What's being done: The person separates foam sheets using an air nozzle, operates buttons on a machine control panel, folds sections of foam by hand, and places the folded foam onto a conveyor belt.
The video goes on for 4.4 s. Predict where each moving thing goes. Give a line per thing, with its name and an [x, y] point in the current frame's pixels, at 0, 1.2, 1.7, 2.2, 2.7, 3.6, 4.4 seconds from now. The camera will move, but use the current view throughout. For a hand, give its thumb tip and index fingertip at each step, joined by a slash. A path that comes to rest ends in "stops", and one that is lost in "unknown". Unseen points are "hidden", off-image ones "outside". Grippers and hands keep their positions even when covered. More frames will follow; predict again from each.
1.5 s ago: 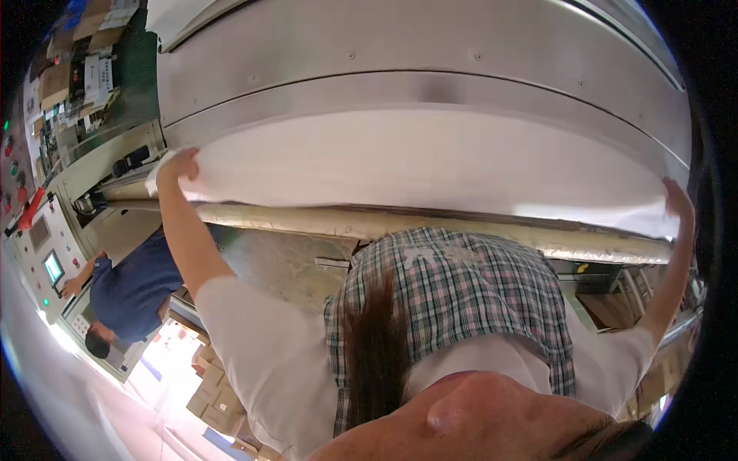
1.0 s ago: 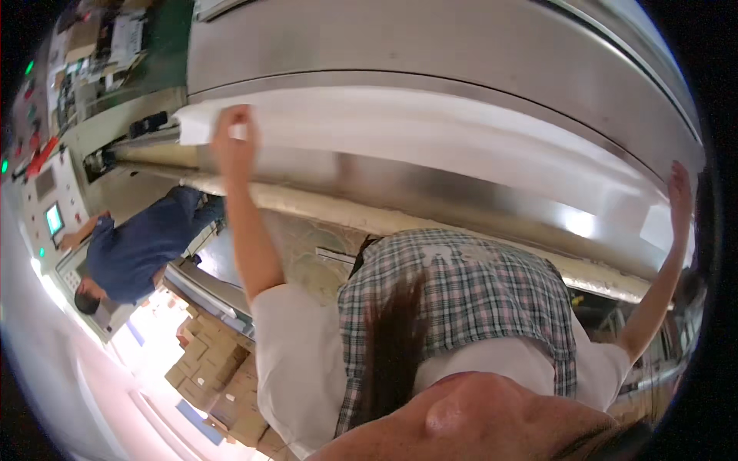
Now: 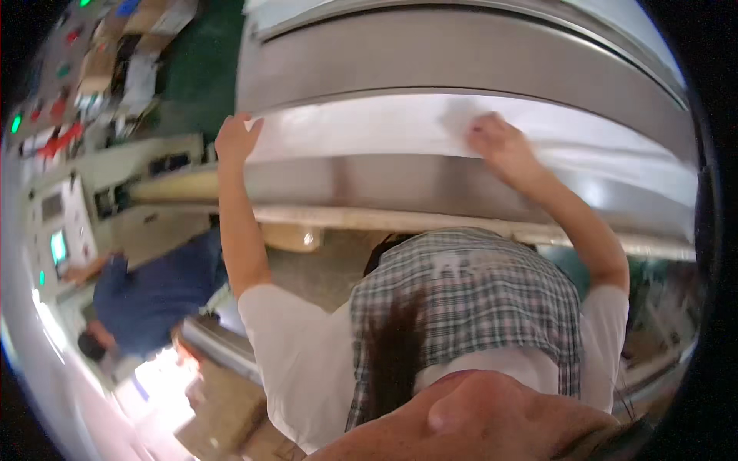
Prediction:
white folded foam bundle: [444, 127] [512, 147] [383, 161] [272, 213] [194, 227] [75, 276] [75, 276]
left hand: [262, 124]/[249, 124] [287, 157]/[275, 154] [292, 151]/[274, 148] [389, 170]/[375, 157] [330, 179]/[323, 169] [59, 67]/[47, 78] [57, 61]/[47, 73]
right hand: [479, 148]/[474, 140] [665, 165]/[665, 160] [645, 146]/[644, 138] [495, 170]/[488, 157] [421, 114]/[416, 106] [524, 98]/[525, 87] [521, 98]/[522, 84]

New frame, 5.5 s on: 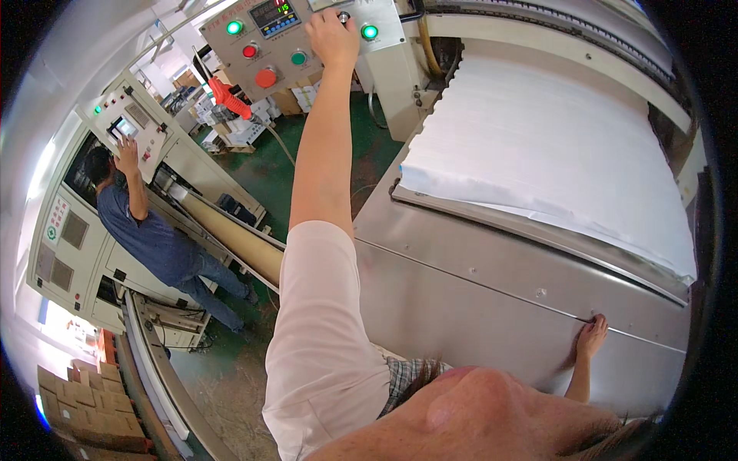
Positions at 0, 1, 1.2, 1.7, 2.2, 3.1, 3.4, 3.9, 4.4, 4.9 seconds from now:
white folded foam bundle: hidden hidden hidden hidden hidden [522, 211] [527, 211] [549, 232] [596, 245] [617, 248]
right hand: [593, 326]/[597, 318] [593, 327]/[597, 318] [594, 329]/[598, 320] [595, 332]/[601, 322] [596, 340]/[601, 328] [595, 328]/[597, 319] [548, 233]/[544, 219] [558, 219]/[567, 208] [673, 293]/[670, 264] [689, 286]/[697, 271]

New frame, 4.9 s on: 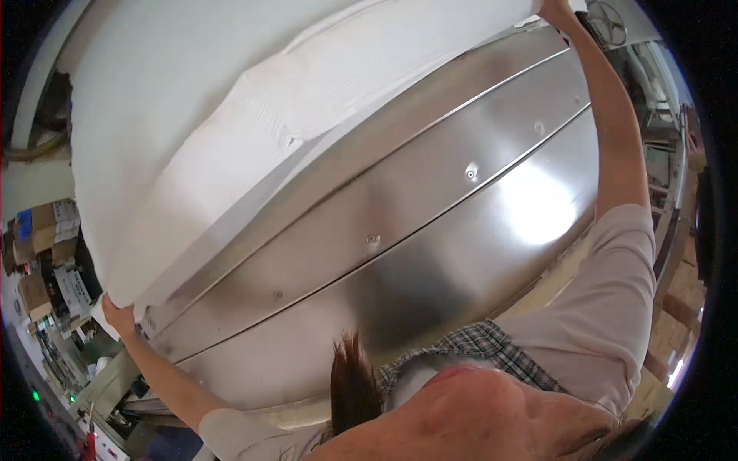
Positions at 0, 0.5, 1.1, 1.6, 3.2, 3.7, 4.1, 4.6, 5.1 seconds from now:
white folded foam bundle: [288, 109] [256, 427] [353, 335] [318, 346] [315, 401] [389, 381] [359, 393] [325, 451] [394, 451]
left hand: [127, 306]/[106, 293] [149, 365]/[132, 362] [208, 393]/[192, 375] [193, 351]/[194, 337] [206, 354]/[209, 358] [212, 364]/[202, 358] [228, 353]/[217, 348] [242, 364]/[231, 358] [440, 333]/[436, 283]
right hand: [527, 6]/outside [592, 85]/[584, 66] [590, 153]/[579, 136] [606, 106]/[588, 98] [405, 285]/[380, 276] [547, 131]/[542, 114] [551, 107]/[546, 95] [513, 186]/[504, 166] [435, 314]/[435, 288]

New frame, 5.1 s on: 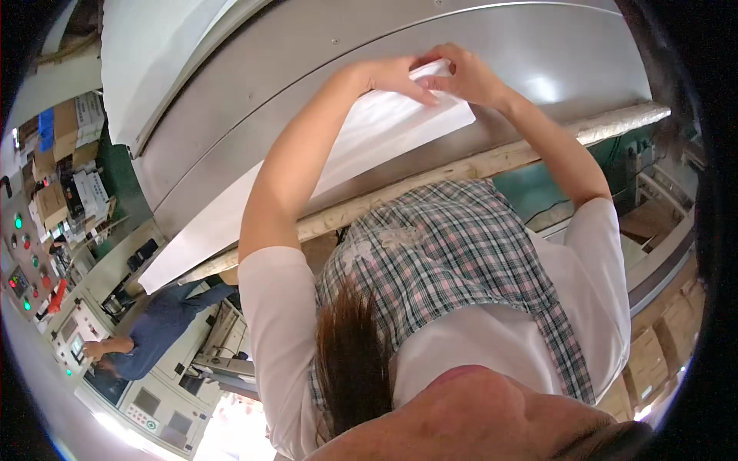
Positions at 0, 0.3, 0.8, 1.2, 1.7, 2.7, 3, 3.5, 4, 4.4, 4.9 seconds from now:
white folded foam bundle: [311, 161] [327, 134] [310, 153] [244, 229] [197, 292] [74, 243] [74, 243] [74, 243] [74, 243] [74, 243] hidden
white folded foam bundle: hidden hidden hidden hidden hidden hidden hidden hidden [174, 33] [200, 2] [199, 0]
left hand: [434, 106]/[434, 66] [428, 88]/[433, 61] [427, 81]/[436, 57] [443, 124]/[443, 80] [328, 193]/[330, 162] [127, 115]/[132, 119] [136, 116]/[139, 120] [108, 104]/[113, 96] [111, 106]/[117, 102] [153, 61]/[146, 40] [157, 80]/[141, 59]
right hand: [428, 83]/[429, 61] [467, 102]/[460, 99] [461, 122]/[452, 114] [463, 110]/[457, 111] [430, 88]/[431, 90] [383, 18]/[391, 11] [395, 18]/[405, 11] [394, 22]/[402, 12] [394, 20]/[402, 13] [355, 30]/[369, 15] [133, 73]/[135, 66]

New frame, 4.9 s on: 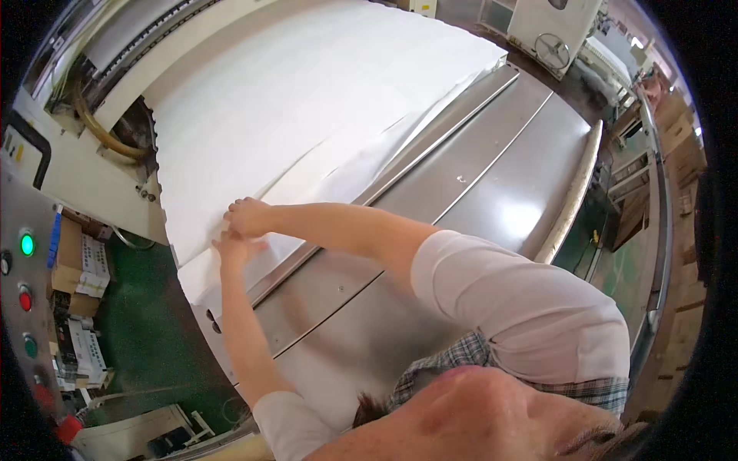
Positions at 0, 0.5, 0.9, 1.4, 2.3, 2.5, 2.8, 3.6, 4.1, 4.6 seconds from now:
white folded foam bundle: [329, 171] [318, 180] [351, 167] [373, 157] [469, 263] [479, 279] [488, 283] [435, 259] [400, 269] [420, 248]
left hand: [267, 249]/[242, 218] [252, 263]/[226, 233] [235, 293]/[212, 264] [219, 289]/[202, 266] [302, 403]/[280, 389] [328, 425]/[308, 410] [312, 434]/[291, 408] [490, 265]/[486, 247] [289, 387]/[276, 385] [337, 305]/[328, 314]
right hand: [240, 229]/[238, 221] [368, 129]/[367, 117] [478, 87]/[446, 73] [485, 70]/[479, 57] [565, 122]/[558, 110] [572, 140]/[563, 129] [577, 132]/[566, 124] [498, 167]/[483, 155] [460, 257]/[456, 254] [450, 268]/[441, 262]

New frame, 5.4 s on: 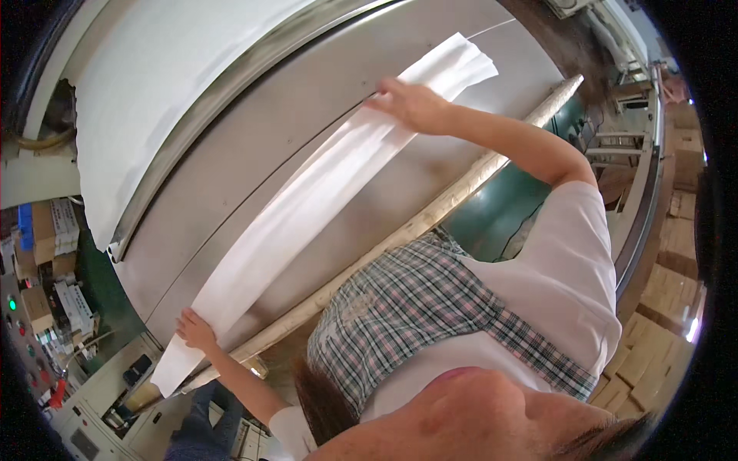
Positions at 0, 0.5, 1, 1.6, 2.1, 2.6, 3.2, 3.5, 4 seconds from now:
white folded foam bundle: [314, 196] [301, 220] [283, 254] [218, 343] [87, 371] stops
right hand: [402, 111]/[370, 99] [492, 40]/[488, 34] [449, 63]/[440, 59] [314, 237]/[305, 229] [254, 186]/[254, 185] [259, 191]/[266, 185] [260, 194]/[272, 189] stops

